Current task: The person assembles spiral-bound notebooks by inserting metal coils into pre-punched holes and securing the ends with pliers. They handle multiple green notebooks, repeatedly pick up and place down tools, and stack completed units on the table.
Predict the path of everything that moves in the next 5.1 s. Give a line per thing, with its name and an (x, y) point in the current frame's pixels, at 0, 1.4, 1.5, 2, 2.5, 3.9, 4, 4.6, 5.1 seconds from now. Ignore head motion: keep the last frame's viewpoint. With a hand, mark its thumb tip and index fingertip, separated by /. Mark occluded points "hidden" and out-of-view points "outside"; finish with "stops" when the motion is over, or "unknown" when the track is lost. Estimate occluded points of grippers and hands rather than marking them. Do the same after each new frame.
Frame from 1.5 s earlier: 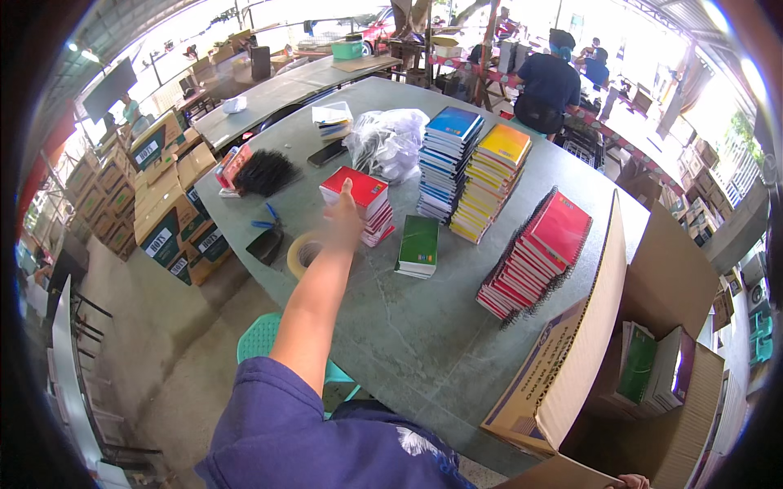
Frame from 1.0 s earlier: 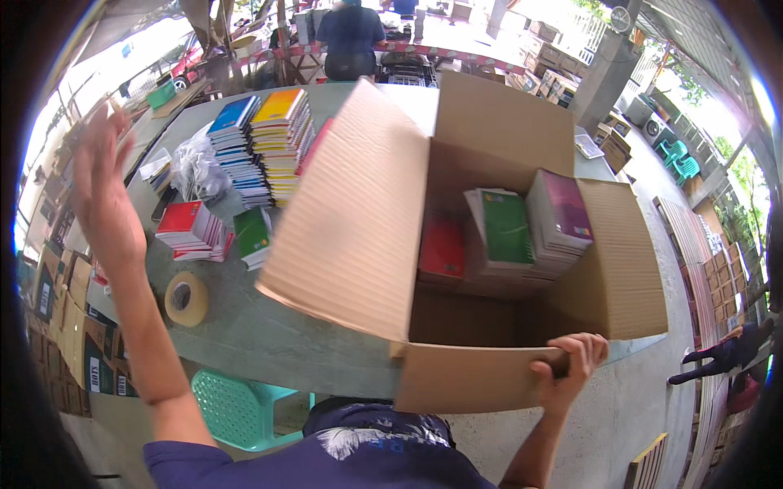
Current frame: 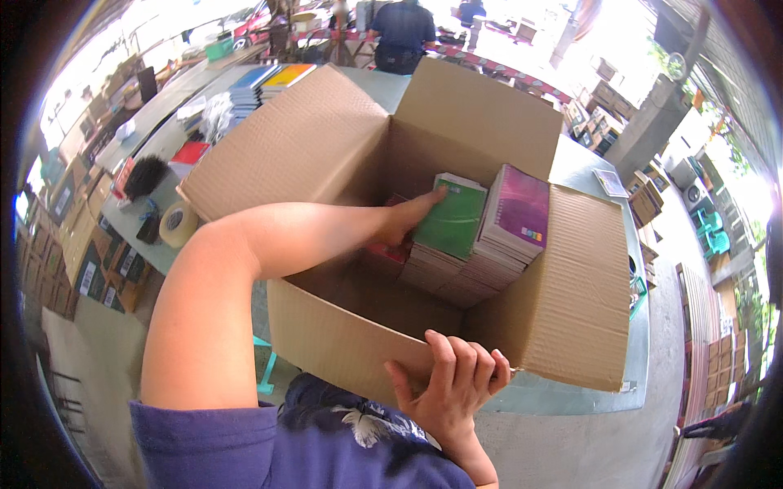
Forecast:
thick bundle of green notebooks: (450, 218) (448, 215) (445, 215) (453, 211) (451, 212) (166, 188) (172, 189) (238, 166) (234, 172)
left hand: (454, 194)/(460, 226) (463, 207)/(466, 225) (463, 207)/(464, 226) (470, 204)/(470, 226) (468, 209)/(464, 226) (170, 180)/(183, 179) (179, 180)/(192, 179) (242, 161)/(254, 168) (214, 164)/(236, 169)
right hand: (392, 365)/(433, 338) (388, 366)/(432, 334) (388, 362)/(429, 335) (391, 363)/(434, 335) (392, 365)/(436, 334) (399, 338)/(442, 322) (392, 337)/(434, 322) (220, 259)/(231, 243) (265, 181)/(262, 179)

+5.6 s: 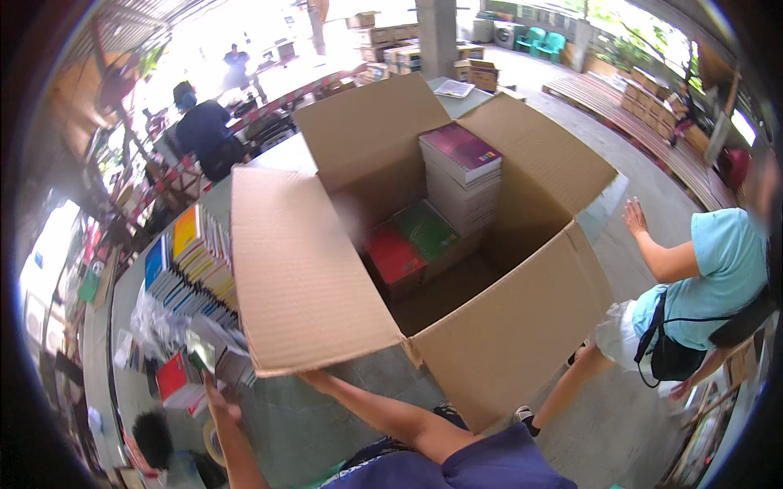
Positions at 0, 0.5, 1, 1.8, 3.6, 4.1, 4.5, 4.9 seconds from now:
thick bundle of green notebooks: (210, 348) hidden hidden hidden (215, 368) stops
thin bundle of green notebooks: (426, 229) (426, 229) (426, 229) (422, 238) hidden (269, 364) (204, 344) (207, 347)
left hand: (203, 374)/(213, 372) (434, 256)/(429, 240) (422, 265)/(417, 252) (421, 272)/(426, 254) unknown

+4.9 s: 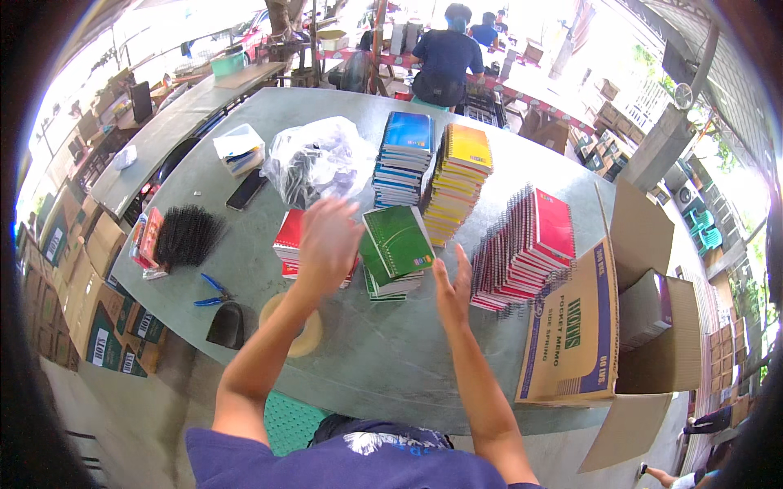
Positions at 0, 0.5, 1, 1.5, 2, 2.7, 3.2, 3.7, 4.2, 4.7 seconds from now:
thick bundle of green notebooks: (391, 276) (391, 276) (391, 276) (391, 276) (391, 276) (391, 276) (391, 276) (391, 276) (385, 258) (368, 254)
short stack of green notebooks: (388, 293) (388, 293) (388, 293) (388, 293) (388, 293) (388, 293) (388, 293) (388, 293) (382, 276) (367, 278)
stack of unbound red notebooks: (300, 247) (300, 247) (300, 247) (300, 247) (300, 247) (307, 247) (287, 240) (273, 228) stops
black rubber pad: (226, 326) (226, 326) (226, 326) (226, 326) (226, 326) (232, 324) (234, 332) (235, 327) (231, 328) (237, 256)
red notebook cover: (294, 230) (294, 230) (294, 230) (294, 230) (294, 230) (312, 232) (286, 228) (271, 214) stops
left hand: (355, 237)/(355, 216) (342, 366)/(336, 352) (347, 362)/(339, 348) (348, 361)/(339, 346) (351, 365)/(345, 349) (247, 355)/(237, 320) (239, 365)/(235, 330) (244, 357)/(234, 324) (243, 356)/(233, 323) (250, 284)/(235, 254)
right hand: (432, 267)/(455, 250) (423, 361)/(445, 338) (422, 377)/(445, 351) unknown

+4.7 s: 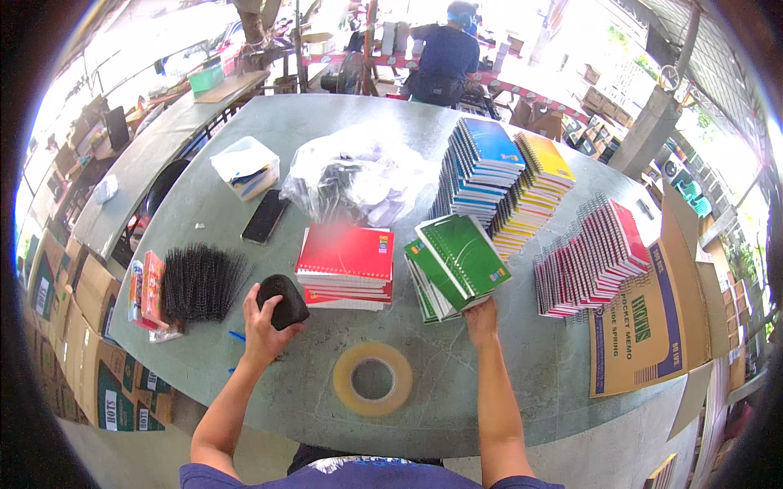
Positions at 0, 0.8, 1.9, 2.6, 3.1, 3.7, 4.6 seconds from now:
thick bundle of green notebooks: (445, 281) (453, 290) (451, 309) (446, 321) (439, 291) stops
thin bundle of green notebooks: (459, 259) (465, 266) (459, 279) (451, 290) (472, 266) stops
short stack of green notebooks: (434, 304) (439, 313) (435, 330) (436, 342) (418, 312) stops
single green notebook: hidden hidden hidden hidden (442, 249) (442, 249) (406, 209)
left hand: (303, 332)/(279, 298) (373, 379)/(377, 359) (391, 340)/(395, 327) (420, 306)/(434, 316) (399, 346)/(404, 326) (405, 241)/(409, 228) (399, 211)/(397, 202)
right hand: (485, 290)/(474, 282) (494, 261)/(481, 257) (491, 325)/(477, 332) (508, 307)/(483, 304) (470, 335)/(452, 333) (494, 327)/(482, 332) (483, 332)/(476, 337)

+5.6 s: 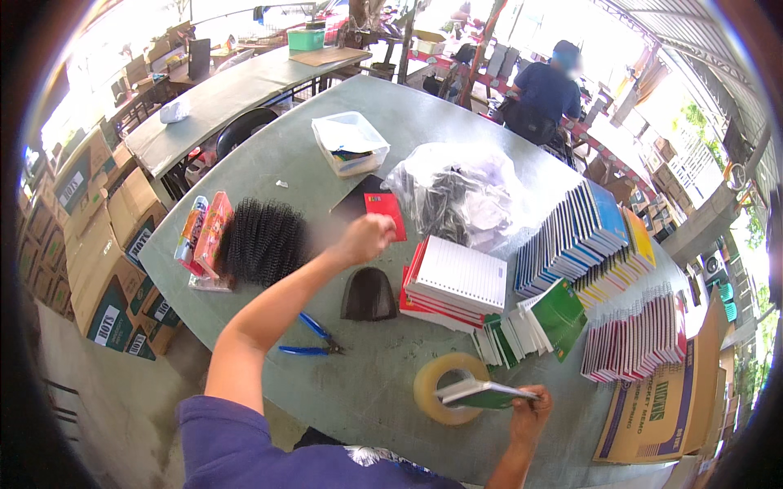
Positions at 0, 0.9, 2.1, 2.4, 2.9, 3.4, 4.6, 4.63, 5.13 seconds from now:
single green notebook: (487, 395) (499, 390) (499, 381) (488, 421) (478, 382) (449, 379) (443, 362) stops
red notebook cover: (384, 215) hidden (474, 278) stops
black spiral coil: hidden hidden hidden hidden hidden hidden (293, 262) (293, 262) (416, 354)
left hand: (397, 232)/(392, 222) (382, 210)/(380, 203) (378, 208)/(366, 172) (380, 248)/(374, 224) (414, 395)/(432, 360) (436, 385)/(443, 370) (302, 264)/(301, 240) (297, 265)/(292, 238) (413, 368)/(417, 352)
right hand: (510, 399)/(516, 395) (507, 407)/(511, 398) (514, 394)/(515, 382) (510, 420)/(502, 399) (484, 397)/(490, 385) (449, 382)/(459, 371) (447, 362)/(449, 350) stops

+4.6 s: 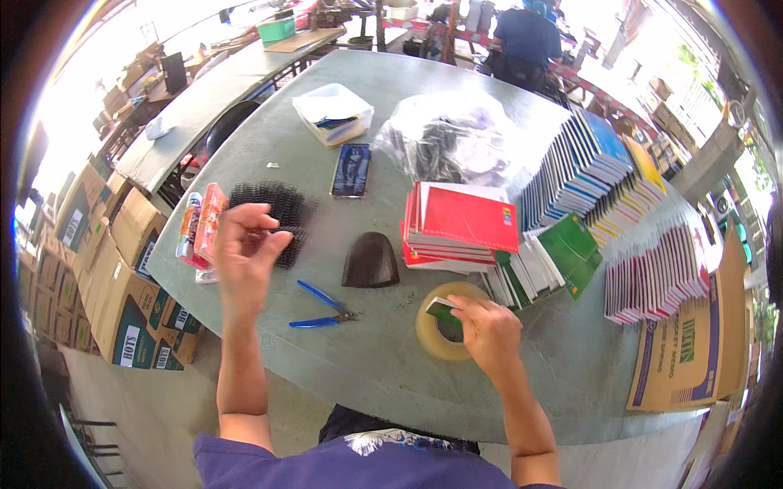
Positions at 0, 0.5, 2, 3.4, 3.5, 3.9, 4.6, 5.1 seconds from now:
black rubber pad: (371, 260) (371, 260) (318, 184) (474, 329) (477, 332) (491, 322) (464, 392) (464, 392)
single green notebook: (449, 313) (452, 313) (470, 313) (486, 331) (486, 332) (491, 338) (497, 344) (498, 350)
black spiral coil: (276, 232) (423, 309) (415, 282) (482, 326) (484, 327) (470, 322) (447, 312) (445, 316)
left hand: (282, 235)/(271, 208) (421, 324)/(423, 307) (293, 193)/(288, 159) (451, 317)/(467, 304) (457, 324)/(476, 312) (476, 318)/(496, 307) (494, 355)/(511, 338) (498, 356)/(512, 347)
right hand: (456, 313)/(456, 300) (458, 315)/(454, 301) (491, 321)/(492, 308) (479, 337)/(478, 322) (478, 337)/(476, 320) (477, 343)/(473, 324) (483, 345)/(484, 334) (487, 347)/(485, 338)

